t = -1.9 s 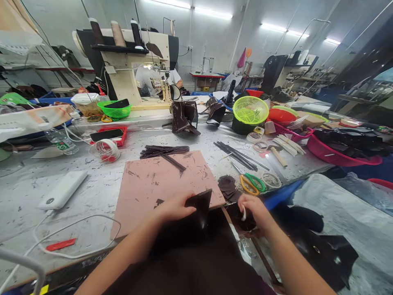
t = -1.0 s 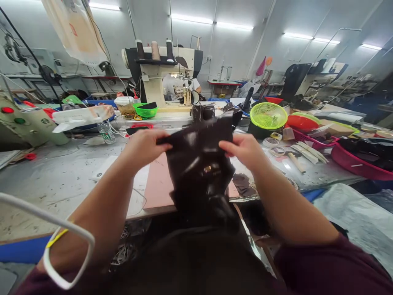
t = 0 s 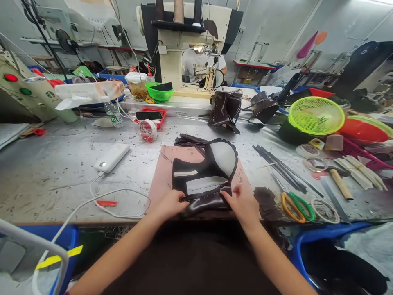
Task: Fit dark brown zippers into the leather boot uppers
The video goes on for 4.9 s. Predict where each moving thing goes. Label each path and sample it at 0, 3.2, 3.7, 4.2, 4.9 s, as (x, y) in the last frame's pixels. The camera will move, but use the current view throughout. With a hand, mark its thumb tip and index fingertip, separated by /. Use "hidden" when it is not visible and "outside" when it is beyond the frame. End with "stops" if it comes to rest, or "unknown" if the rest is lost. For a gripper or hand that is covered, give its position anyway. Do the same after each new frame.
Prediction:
dark brown leather boot upper: (206, 179) (211, 192) (212, 189) (209, 188) (204, 183)
dark brown zipper: hidden (200, 206) (204, 203) (209, 200) (187, 201)
left hand: (187, 202)/(183, 205) (200, 233)/(198, 205) (197, 230)/(201, 205) (206, 225)/(209, 200) (217, 223)/(217, 195)
right hand: (224, 189)/(231, 191) (201, 193)/(202, 193) (208, 188)/(218, 184) (214, 190)/(215, 183) (220, 182)/(218, 174)

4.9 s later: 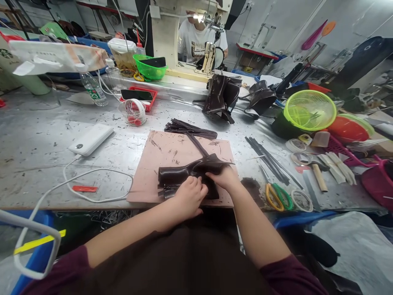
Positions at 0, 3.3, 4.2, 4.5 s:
dark brown zipper: (172, 190) (180, 197) stops
silver marking pen: (263, 174) (205, 192) stops
left hand: (201, 212)/(204, 185) (170, 198)/(168, 194) (171, 198)/(169, 191) (172, 198)/(170, 191)
right hand: (207, 173)/(207, 164) (194, 191)/(193, 198) (194, 192)/(194, 201) (195, 192)/(194, 201)

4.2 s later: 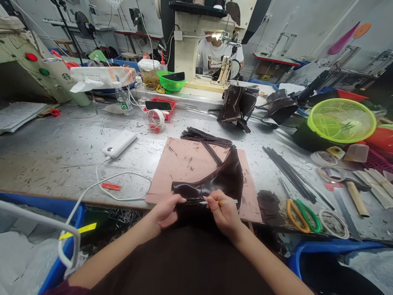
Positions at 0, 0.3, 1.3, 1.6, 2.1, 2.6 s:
right hand: (209, 197)/(209, 207) (210, 197)/(209, 206) (217, 193)/(215, 203) stops

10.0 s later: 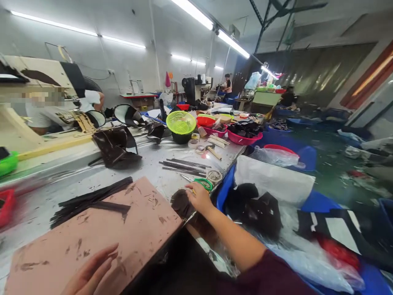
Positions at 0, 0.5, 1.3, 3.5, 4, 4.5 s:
dark brown zipper: (109, 206) (104, 215) (140, 259) (117, 258) stops
dark brown leather boot upper: hidden hidden hidden (269, 210) (275, 195) (202, 270)
left hand: (111, 256)/(115, 247) (118, 259)/(126, 252) (108, 286)/(109, 288) unknown
right hand: (187, 194)/(183, 191) (100, 241)/(104, 218) (151, 260)/(148, 252) (251, 214)/(253, 213) (280, 187)/(273, 190) (223, 217)/(215, 209)

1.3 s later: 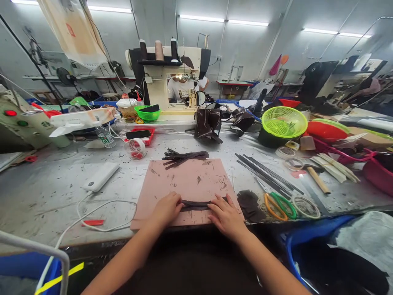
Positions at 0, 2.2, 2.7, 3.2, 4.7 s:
dark brown zipper: (196, 205) (177, 192) stops
dark brown leather boot upper: hidden outside outside (285, 266) (205, 259)
right hand: (210, 213)/(208, 205) (341, 278)/(345, 281) outside (362, 251)/(345, 233) (211, 278)/(206, 249)

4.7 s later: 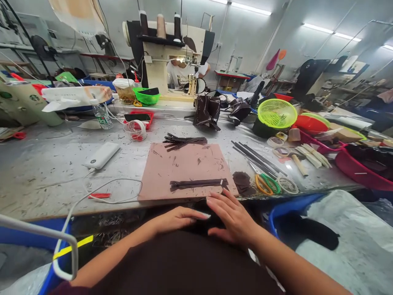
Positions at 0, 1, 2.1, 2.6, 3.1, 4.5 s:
dark brown leather boot upper: (206, 218) (187, 198) (187, 196) (192, 196) (197, 194) (214, 194)
left hand: (197, 223)/(207, 218) (173, 200)/(181, 201) (179, 196)/(177, 194) (186, 199)/(185, 188) (192, 201)/(191, 185) (207, 198)/(205, 193)
right hand: (211, 230)/(207, 211) (189, 189)/(193, 194) (190, 187)/(194, 192) (195, 187)/(202, 190) (201, 183)/(205, 189) (217, 182)/(222, 186)

